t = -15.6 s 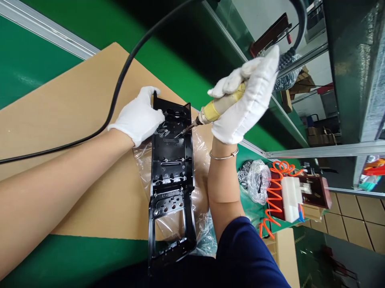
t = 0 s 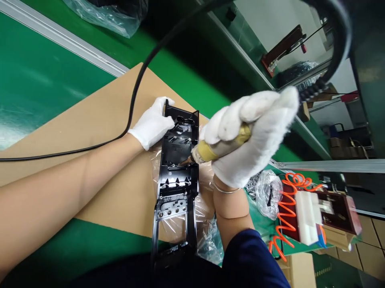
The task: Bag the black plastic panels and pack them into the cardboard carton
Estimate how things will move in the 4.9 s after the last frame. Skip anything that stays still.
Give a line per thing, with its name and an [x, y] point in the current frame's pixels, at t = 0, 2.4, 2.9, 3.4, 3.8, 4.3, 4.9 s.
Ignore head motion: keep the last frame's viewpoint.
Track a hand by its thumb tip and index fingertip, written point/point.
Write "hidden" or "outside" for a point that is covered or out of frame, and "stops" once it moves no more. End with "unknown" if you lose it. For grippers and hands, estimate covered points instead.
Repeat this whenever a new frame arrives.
yellow corded soldering iron: [223, 146] hidden hidden hidden [169, 157] [160, 156] [177, 157]

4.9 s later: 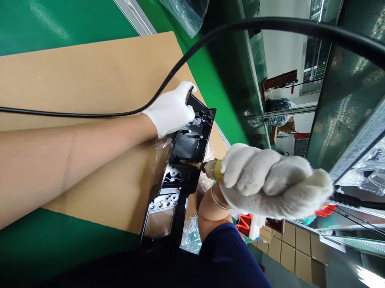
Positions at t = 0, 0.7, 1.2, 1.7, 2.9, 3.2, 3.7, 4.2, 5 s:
right hand: [319, 184]/[260, 191] [323, 185]/[272, 202] [336, 185]/[267, 197] [315, 190]/[269, 198] [331, 180]/[274, 204] [332, 171]/[272, 196] [341, 181]/[267, 195] [307, 190]/[256, 202] unknown

